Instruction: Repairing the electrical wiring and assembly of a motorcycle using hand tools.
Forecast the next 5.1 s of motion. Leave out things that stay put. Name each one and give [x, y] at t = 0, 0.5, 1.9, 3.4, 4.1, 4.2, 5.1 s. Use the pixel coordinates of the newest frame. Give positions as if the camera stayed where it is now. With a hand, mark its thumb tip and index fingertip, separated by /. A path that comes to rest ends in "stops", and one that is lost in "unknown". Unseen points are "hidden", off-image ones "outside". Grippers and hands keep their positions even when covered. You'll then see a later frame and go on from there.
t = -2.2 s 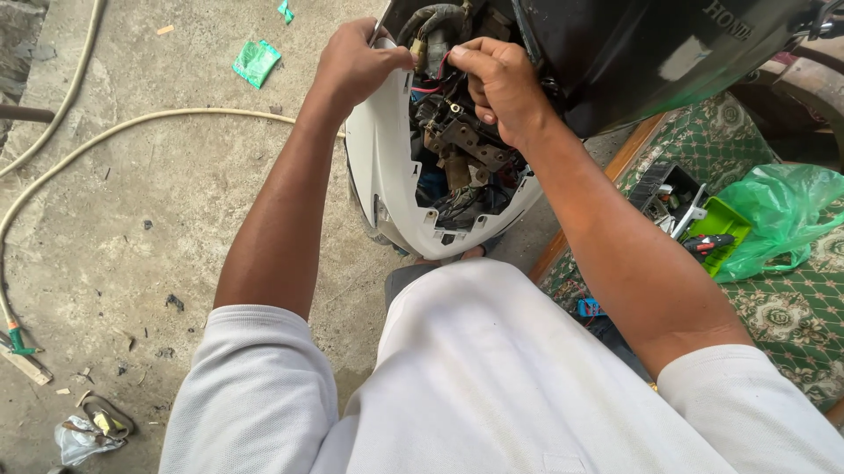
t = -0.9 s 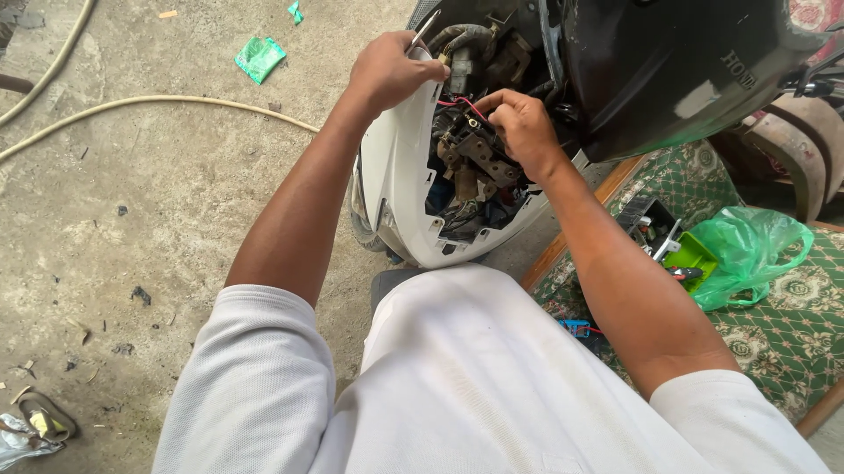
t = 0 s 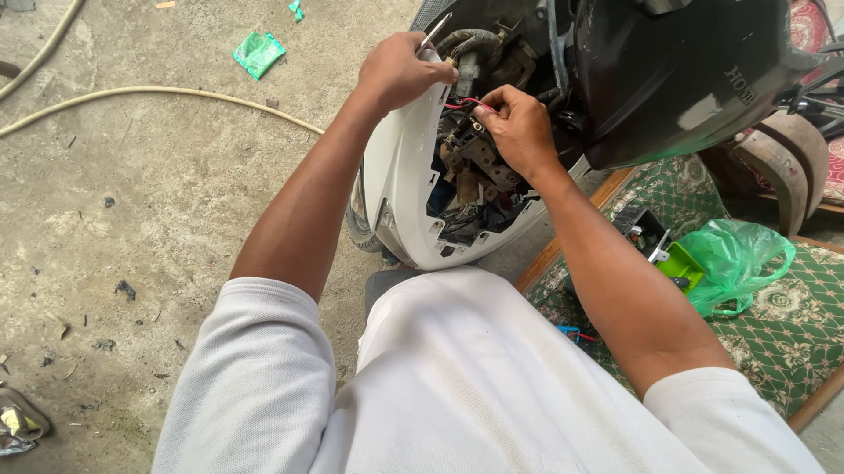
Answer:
yellow-handled screwdriver: [427, 39] [429, 38] [430, 41] [429, 41] [430, 42] [429, 43] [415, 147]
left hand: [454, 77]/[430, 65] [454, 77]/[431, 68] [452, 77]/[433, 66] [454, 76]/[431, 69] [463, 70]/[428, 62] [467, 69]/[429, 56] [433, 141]/[441, 130]
right hand: [474, 113]/[482, 110] [468, 123]/[479, 120] [488, 117]/[480, 122] [522, 128]/[505, 121] [496, 114]/[495, 105] stops

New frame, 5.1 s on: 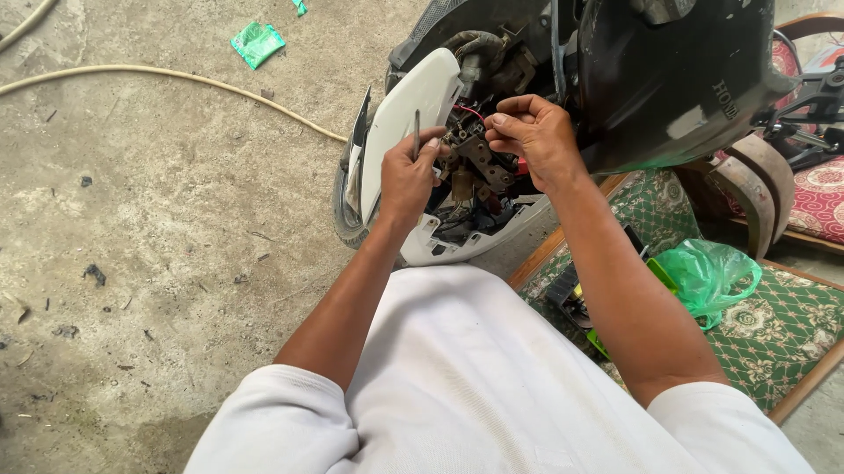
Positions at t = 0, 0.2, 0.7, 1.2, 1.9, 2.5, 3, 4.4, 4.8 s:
yellow-handled screwdriver: [417, 142] [438, 139] [442, 159] [434, 151] [458, 195] stops
left hand: [436, 138]/[444, 128] [462, 125]/[470, 130] [469, 120]/[472, 128] [460, 147]/[465, 135] [465, 170]/[464, 151] [468, 163]/[469, 143] [468, 164]/[463, 137] [467, 158]/[468, 136] [468, 162]/[457, 138]
right hand: [497, 116]/[498, 107] [485, 112]/[486, 98] [481, 122]/[477, 110] [488, 127]/[487, 117] [464, 146]/[463, 137] [463, 146]/[457, 140] [463, 138]/[462, 129] [476, 140]/[470, 134] [496, 143]/[489, 138]

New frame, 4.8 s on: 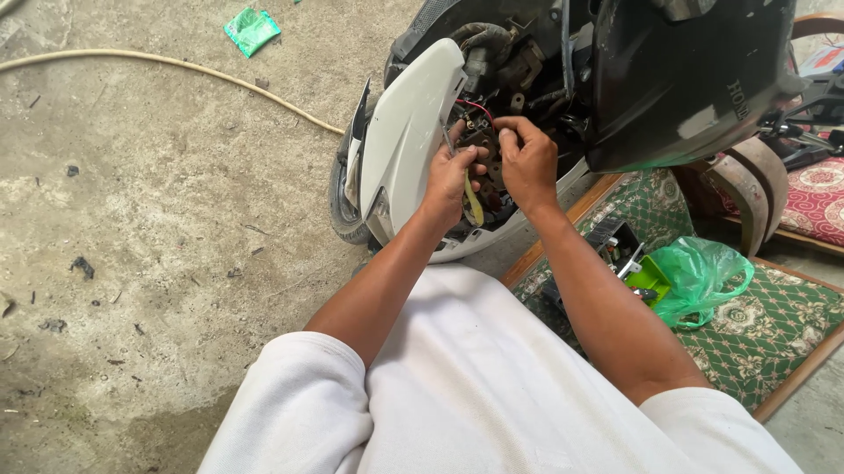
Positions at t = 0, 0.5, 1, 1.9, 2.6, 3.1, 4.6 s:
yellow-handled screwdriver: [464, 178] [479, 188] [557, 212] [581, 170] [573, 167] [585, 170] [558, 154]
left hand: [473, 149]/[461, 124] [493, 168]/[500, 159] [540, 177]/[531, 159] [550, 210]/[525, 146] [543, 217]/[525, 143] [519, 185]/[529, 145] [529, 159]/[520, 147]
right hand: [505, 130]/[497, 124] [515, 172]/[505, 176] [547, 229]/[554, 194] [590, 177]/[589, 166] [581, 171]/[584, 164] [591, 179]/[593, 168] [544, 161]/[541, 157]

